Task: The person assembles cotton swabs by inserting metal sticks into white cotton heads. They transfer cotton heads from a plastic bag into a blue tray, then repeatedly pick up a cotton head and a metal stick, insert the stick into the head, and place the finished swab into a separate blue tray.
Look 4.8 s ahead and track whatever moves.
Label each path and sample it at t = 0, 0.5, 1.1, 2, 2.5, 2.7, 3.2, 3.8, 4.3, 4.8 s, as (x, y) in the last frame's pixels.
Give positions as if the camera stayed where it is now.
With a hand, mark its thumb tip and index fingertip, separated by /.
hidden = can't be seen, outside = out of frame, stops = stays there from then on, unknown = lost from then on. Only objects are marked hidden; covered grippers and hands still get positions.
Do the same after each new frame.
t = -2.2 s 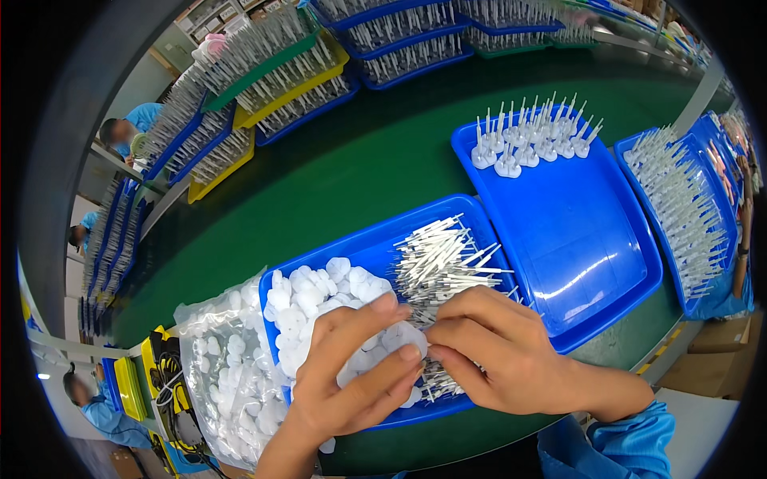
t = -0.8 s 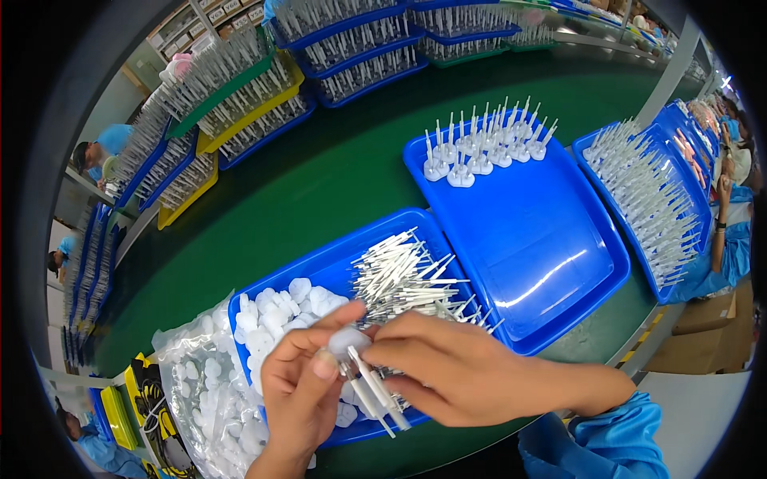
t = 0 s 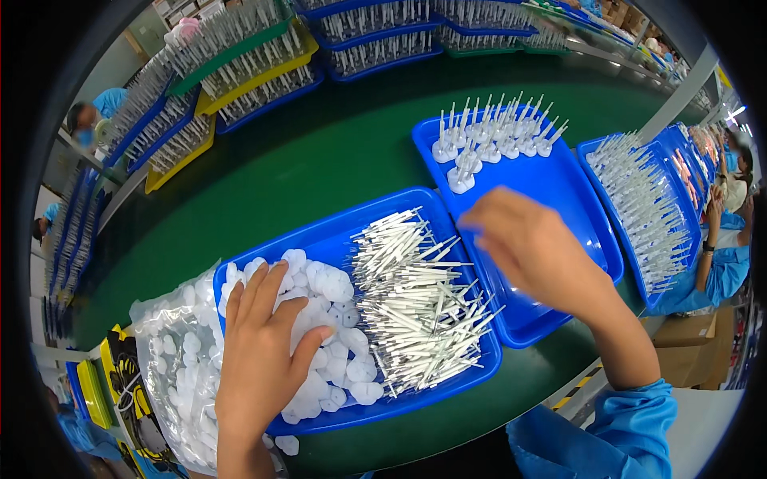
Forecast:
white round plastic head: hidden hidden (306, 308) (372, 321) (377, 331) (382, 330) (384, 329) (380, 332) (384, 335) (357, 300)
bunch of white metal-tipped sticks: hidden hidden (415, 301) (410, 322) (415, 328) (411, 331) (408, 328) (421, 329) (425, 336) (384, 325)
left hand: (318, 333)/(300, 308) (332, 339)/(320, 311) (323, 316)/(312, 300) (374, 350)/(368, 319) (369, 360)/(372, 331) (375, 360)/(379, 331) (380, 358)/(379, 327) (389, 358)/(393, 334) (392, 357)/(396, 321) (340, 310)/(348, 294)
right hand: (486, 244)/(470, 225) (456, 319)/(438, 306) (422, 316)/(410, 290) (405, 333)/(415, 315) (411, 337)/(420, 326) (413, 335)/(423, 324) (407, 334)/(413, 322) (409, 334)/(406, 323) (412, 338)/(406, 326) (419, 323)/(394, 296)

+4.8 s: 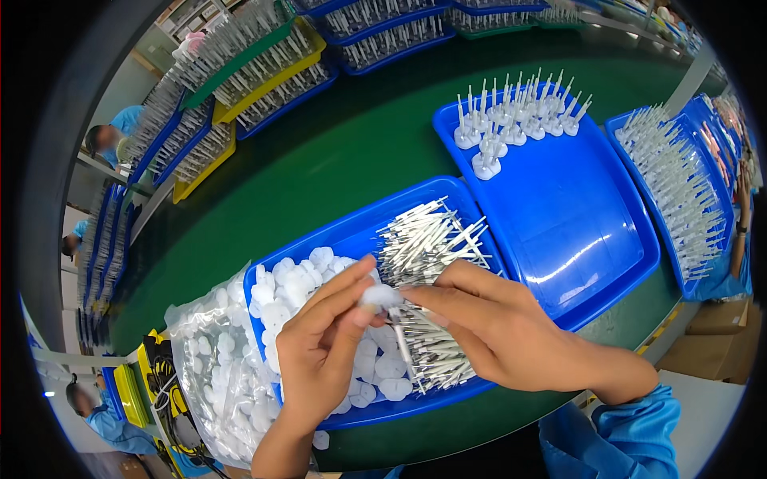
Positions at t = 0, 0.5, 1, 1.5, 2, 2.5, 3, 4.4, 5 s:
white round plastic head: (381, 298) (387, 308) (399, 318) (408, 329) (402, 333) (403, 330) (407, 335) (381, 297) (385, 304)
bunch of white metal-tipped sticks: (407, 323) (419, 318) (425, 315) (430, 325) hidden hidden hidden (401, 330) (414, 323)
left hand: (363, 309)/(372, 292) (379, 331)/(376, 309) (399, 348)/(393, 315) (400, 358)/(402, 330) (408, 361)/(399, 324) (413, 354)/(406, 324) (412, 353)/(412, 325) (367, 310)/(375, 300) (370, 328)/(366, 308)
right hand: (443, 320)/(416, 294) (432, 323)/(437, 316) (430, 327)/(440, 313) (432, 332)/(447, 320) (431, 334)/(433, 320) (433, 338)/(435, 328) (436, 342)/(435, 331) (433, 280)/(407, 258) (430, 316)/(422, 300)

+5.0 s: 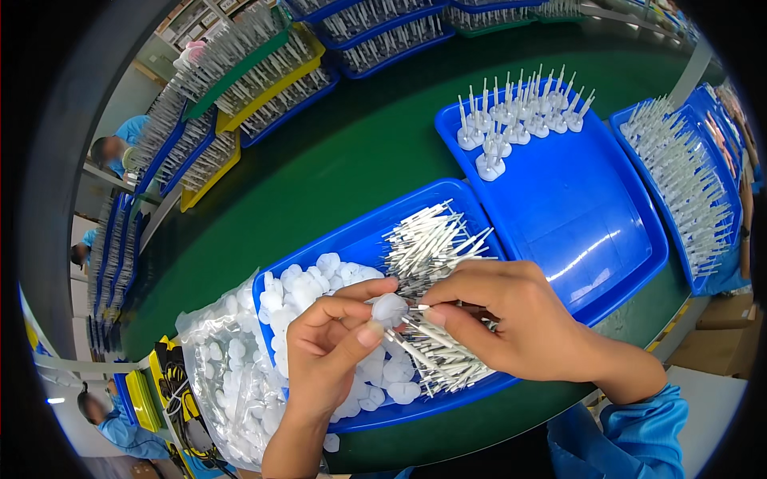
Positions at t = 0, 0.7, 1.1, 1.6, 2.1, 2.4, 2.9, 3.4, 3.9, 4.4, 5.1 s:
white round plastic head: (389, 310) (401, 338) (407, 334) (396, 335) (403, 340) (383, 321) (589, 145) (586, 139) stops
white round plastic head: hidden hidden hidden hidden hidden hidden hidden hidden (355, 296) (348, 311) (399, 309)
bunch of white metal-tipped sticks: (417, 331) (427, 365) (431, 360) (427, 361) (423, 363) (420, 363) (597, 128) stops
bunch of white metal-tipped sticks: hidden hidden hidden hidden hidden hidden hidden hidden (493, 286) (411, 353) (452, 307)
left hand: (376, 333)/(372, 314) (394, 360)/(395, 335) (406, 361)/(403, 333) (416, 359)/(394, 334) (415, 356)/(402, 332) (359, 336)/(372, 315) (347, 321)/(339, 298) (334, 331)/(323, 314) (346, 309)/(347, 280) (332, 323)/(353, 304) (372, 317)/(388, 299)
right hand: (436, 321)/(427, 306) (429, 344)/(438, 331) (427, 338)/(442, 324) (431, 339)/(426, 324) (431, 339)/(425, 328) (433, 352)/(414, 332) (601, 143)/(600, 149) (521, 312)/(501, 293) (530, 286)/(504, 272) (416, 369)/(418, 385) (438, 331)/(432, 305)

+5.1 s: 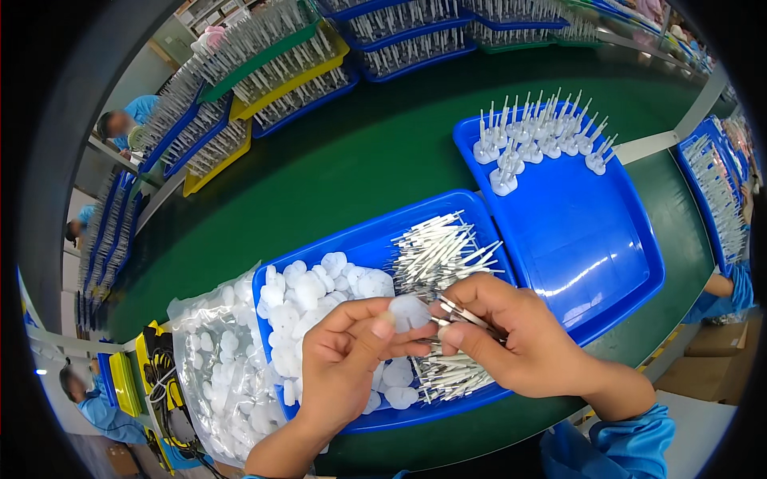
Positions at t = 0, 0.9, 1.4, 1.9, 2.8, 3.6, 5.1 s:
white round plastic head: (407, 314) (416, 332) (418, 344) (426, 342) (445, 340) (403, 305) (416, 342)
bunch of white metal-tipped sticks: (461, 315) (453, 331) (457, 335) (453, 346) hidden (487, 303) (447, 342)
left hand: (381, 320)/(396, 303) (412, 362)/(409, 331) (406, 367)/(413, 340) (417, 371)/(421, 341) (442, 365)/(446, 343) (382, 305)/(392, 276) (404, 366)/(409, 339)
right hand: (446, 337)/(441, 312) (446, 347)/(454, 331) (448, 352)/(450, 339) (457, 349)/(452, 335) (480, 327)/(485, 323) (485, 315)/(471, 301) (444, 353)/(454, 339)

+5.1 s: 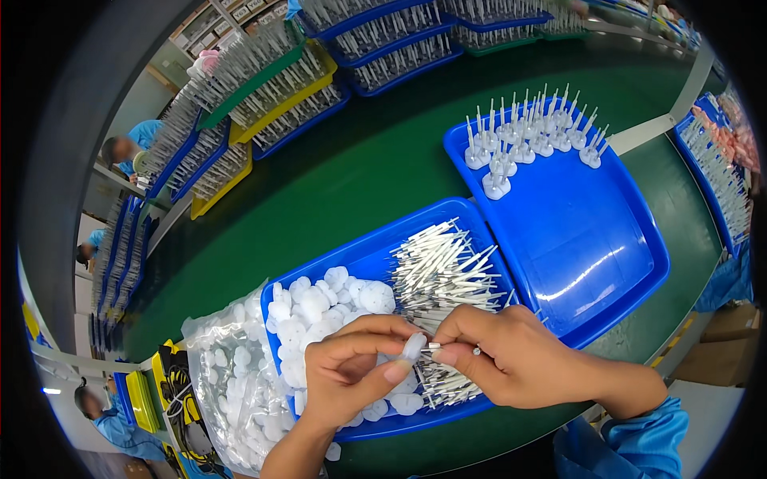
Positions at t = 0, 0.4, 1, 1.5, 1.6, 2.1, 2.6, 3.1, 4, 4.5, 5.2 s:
white round plastic head: (413, 348) (422, 349) (412, 345) (412, 345) (386, 333) (402, 320) (394, 328) (407, 333) (418, 347) (417, 345) (408, 343)
bunch of white metal-tipped sticks: (443, 347) (437, 349) (427, 351) (418, 352) (416, 353) (416, 350) (424, 352) (430, 352) (438, 379) (434, 378) hidden
left hand: (404, 371)/(406, 346) (418, 376)/(416, 348) (421, 372)/(416, 352) (419, 361)/(414, 329) (395, 347)/(381, 314) (384, 339)/(393, 313) (389, 350)/(387, 326) (404, 359)/(398, 332) (412, 371)/(415, 346) (409, 370)/(412, 345) (419, 366)/(409, 342)
right hand: (440, 358)/(450, 344) (440, 355)/(457, 344) (444, 355)/(437, 340) (442, 354)/(434, 343) (446, 346)/(438, 334) (445, 340)/(438, 323) (446, 339)/(443, 331) (440, 343)/(445, 334) (443, 350)/(453, 342) (443, 349)/(450, 340) (441, 348)/(436, 335)

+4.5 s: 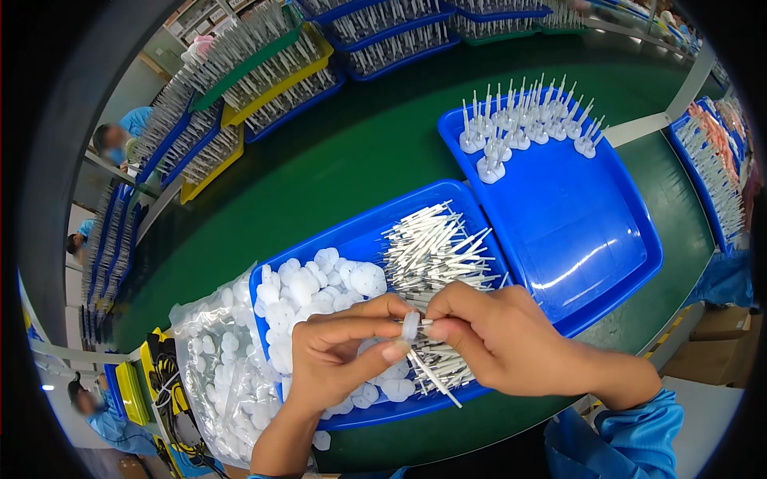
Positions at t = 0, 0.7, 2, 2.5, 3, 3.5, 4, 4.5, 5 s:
white round plastic head: (411, 326) (402, 323) (571, 150) stops
white round plastic head: hidden hidden hidden hidden (325, 300) (385, 309) stops
bunch of white metal-tipped sticks: (430, 359) hidden (582, 131) stops
bunch of white metal-tipped sticks: hidden hidden hidden hidden (403, 232) (449, 304) (444, 308) (445, 304) (435, 319)
left hand: (401, 354)/(404, 327) (411, 350)/(402, 323) (341, 315)/(327, 290) (335, 324)/(320, 304) (344, 311)/(330, 283) (365, 308)/(387, 279) (365, 311)/(368, 287) (383, 332)/(381, 305) (389, 334)/(378, 304)
right hand: (437, 331)/(444, 323) (434, 331)/(430, 316) (582, 150)/(584, 158) (435, 256)/(418, 251) (428, 244)/(407, 229) (438, 315)/(432, 290) (436, 322)/(435, 304) (438, 320)/(450, 312) (426, 336)/(430, 317)

